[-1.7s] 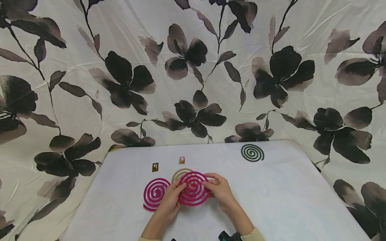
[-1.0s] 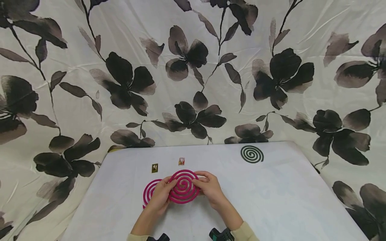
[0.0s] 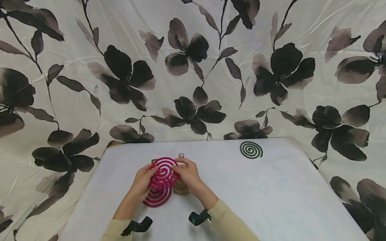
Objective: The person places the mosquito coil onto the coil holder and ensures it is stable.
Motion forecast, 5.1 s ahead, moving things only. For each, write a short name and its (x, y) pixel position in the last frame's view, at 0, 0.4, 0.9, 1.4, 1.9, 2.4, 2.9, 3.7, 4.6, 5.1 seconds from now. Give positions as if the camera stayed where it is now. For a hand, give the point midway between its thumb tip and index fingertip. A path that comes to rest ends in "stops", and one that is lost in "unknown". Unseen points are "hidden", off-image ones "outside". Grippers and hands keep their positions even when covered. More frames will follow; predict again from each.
pink spiral mosquito coil: (164, 173) (160, 168) (158, 165) (155, 163) stops
left hand: (153, 164) (148, 160) (146, 157) (144, 156) (144, 154) (144, 156) (143, 157) stops
right hand: (168, 163) (162, 158) (160, 156) (156, 155) (155, 155) (154, 156) stops

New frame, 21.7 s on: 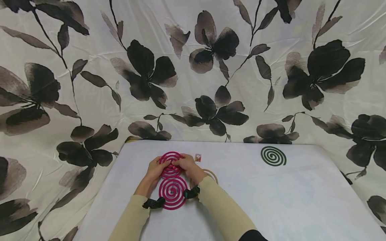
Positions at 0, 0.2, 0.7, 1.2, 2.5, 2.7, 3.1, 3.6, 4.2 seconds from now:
left hand: (164, 158) (163, 158) (164, 159) (164, 159) (158, 159) (157, 159) (153, 159) (150, 158) (157, 160)
right hand: (168, 159) (168, 159) (169, 159) (170, 159) (192, 149) (197, 148) (207, 149) (219, 151) (233, 157)

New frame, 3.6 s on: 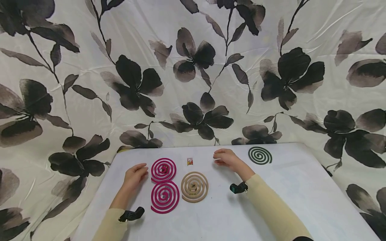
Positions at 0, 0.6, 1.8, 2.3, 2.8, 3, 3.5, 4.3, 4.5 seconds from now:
left hand: (142, 164) (148, 165) (172, 177) (186, 177) (194, 178) (196, 179) (199, 181) (209, 181) (212, 183)
right hand: (208, 154) (222, 159) (247, 182) (253, 175) (252, 166) (251, 163) (250, 157) (247, 159) (246, 160)

